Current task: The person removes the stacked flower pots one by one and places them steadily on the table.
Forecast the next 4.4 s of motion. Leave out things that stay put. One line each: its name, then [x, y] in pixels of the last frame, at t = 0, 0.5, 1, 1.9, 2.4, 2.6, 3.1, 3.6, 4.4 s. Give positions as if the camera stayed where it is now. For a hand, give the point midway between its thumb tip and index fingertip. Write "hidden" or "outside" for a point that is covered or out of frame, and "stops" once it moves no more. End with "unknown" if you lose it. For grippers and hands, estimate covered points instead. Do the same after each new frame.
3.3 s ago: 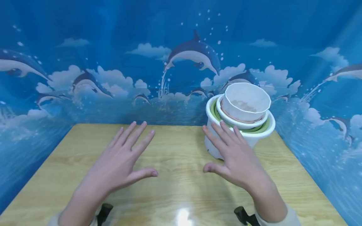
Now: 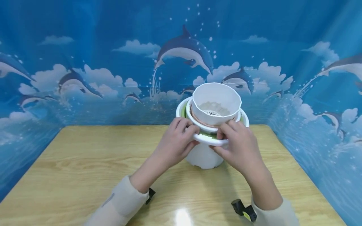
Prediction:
small white faceted flower pot: [216, 104] [200, 109] [191, 116] [181, 119] [177, 119] [176, 119] [176, 119] [178, 118] [184, 114]
peach faceted flower pot: [212, 124] [197, 131] [189, 139] [180, 143] [176, 144] [176, 145] [177, 127] stops
stack of nested white and green flower pots: [210, 136] [195, 141] [187, 148] [180, 152] [177, 153] [177, 153] [176, 148] stops
left hand: [199, 137] [183, 144] [166, 151] [162, 162] [158, 162] stops
right hand: [217, 143] [201, 150] [193, 166] [205, 159] [199, 163] [192, 166] [176, 142] [177, 140] [191, 132]

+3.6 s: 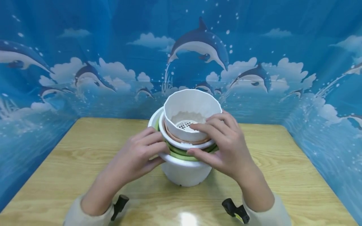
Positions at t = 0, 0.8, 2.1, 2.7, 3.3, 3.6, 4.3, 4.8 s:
small white faceted flower pot: [192, 116] [198, 112] [216, 95] [227, 90] [254, 82] [253, 90] [241, 110] [237, 125]
right hand: [190, 138] [205, 130] [222, 130] [228, 122] [244, 108] [245, 105] [235, 115] [232, 123]

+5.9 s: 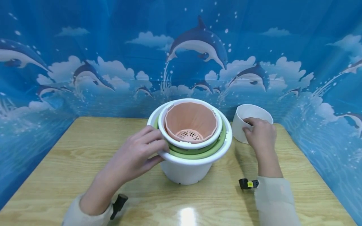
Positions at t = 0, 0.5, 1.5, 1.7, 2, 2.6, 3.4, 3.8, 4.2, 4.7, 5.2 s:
small white faceted flower pot: [251, 122] [266, 123] [275, 123] stops
right hand: [245, 123] [262, 122] [269, 119] [262, 112] [237, 106] [197, 141] [192, 144] [190, 146] [190, 144] [191, 143] [195, 138]

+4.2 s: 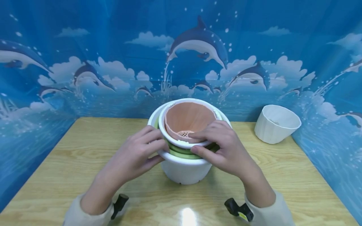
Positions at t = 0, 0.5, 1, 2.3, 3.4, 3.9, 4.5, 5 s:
peach faceted flower pot: [191, 122] [192, 121] [193, 118] [198, 112] [209, 101] [211, 98] [220, 91] [228, 87]
right hand: [190, 145] [191, 143] [195, 138] [214, 128] [231, 121] [234, 119] [242, 115] [250, 112]

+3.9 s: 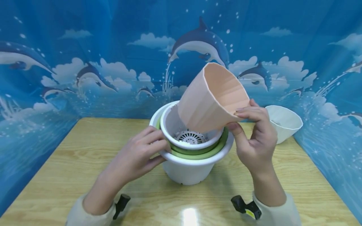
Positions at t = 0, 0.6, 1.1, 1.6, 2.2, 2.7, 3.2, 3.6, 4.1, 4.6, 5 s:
peach faceted flower pot: [212, 99] [221, 92] [230, 88] [235, 86] [242, 86] [245, 86] [246, 88] [246, 90] [248, 91] [250, 92] [251, 96]
right hand: [235, 120] [244, 115] [251, 113] [255, 111] [259, 106] [261, 105] [260, 104] [258, 104] [258, 105] [258, 105] [255, 106]

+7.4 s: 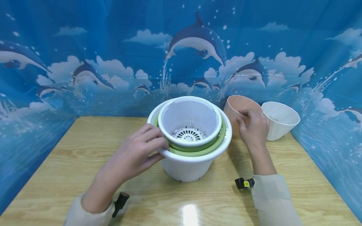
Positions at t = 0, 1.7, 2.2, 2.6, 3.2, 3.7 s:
right hand: [240, 114] [239, 119] [239, 118] [235, 110] [227, 108] [216, 117]

